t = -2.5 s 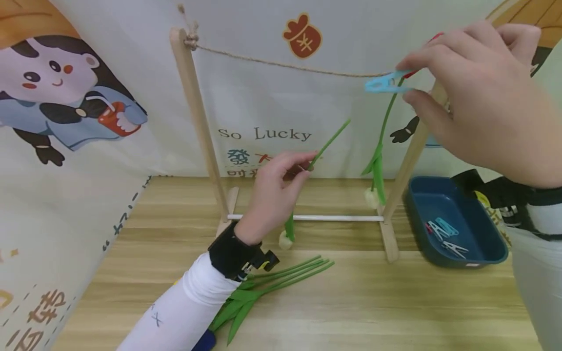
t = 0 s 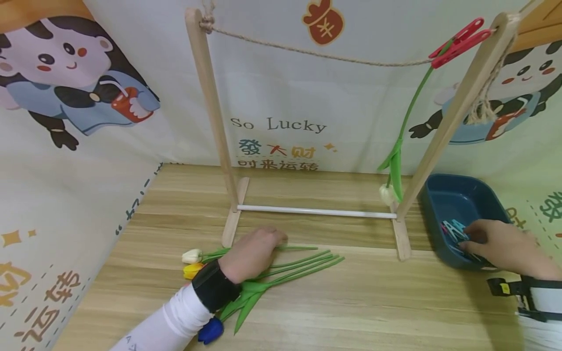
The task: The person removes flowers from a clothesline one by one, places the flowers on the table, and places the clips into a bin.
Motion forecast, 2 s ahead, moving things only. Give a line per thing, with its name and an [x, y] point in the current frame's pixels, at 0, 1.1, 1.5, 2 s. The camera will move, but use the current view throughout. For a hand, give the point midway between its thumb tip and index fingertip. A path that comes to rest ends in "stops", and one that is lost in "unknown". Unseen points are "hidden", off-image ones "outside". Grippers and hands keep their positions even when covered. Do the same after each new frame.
white tulip with green stem: [230, 252] [200, 259] stops
left hand: [275, 238] [331, 156] [370, 119] [400, 111]
right hand: [444, 234] [492, 80] [462, 39] [457, 42]

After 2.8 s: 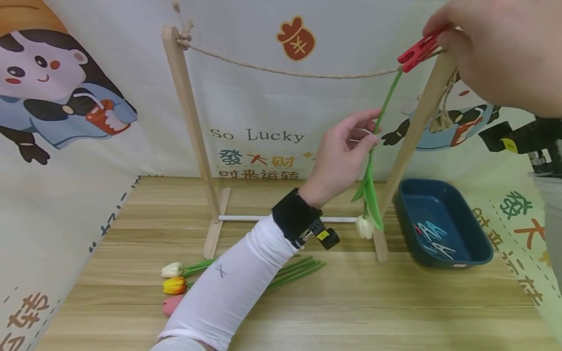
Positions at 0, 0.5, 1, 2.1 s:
white tulip with green stem: hidden [342, 172] [301, 212] [268, 290]
red clothespin: hidden [435, 58] [434, 124] [431, 209]

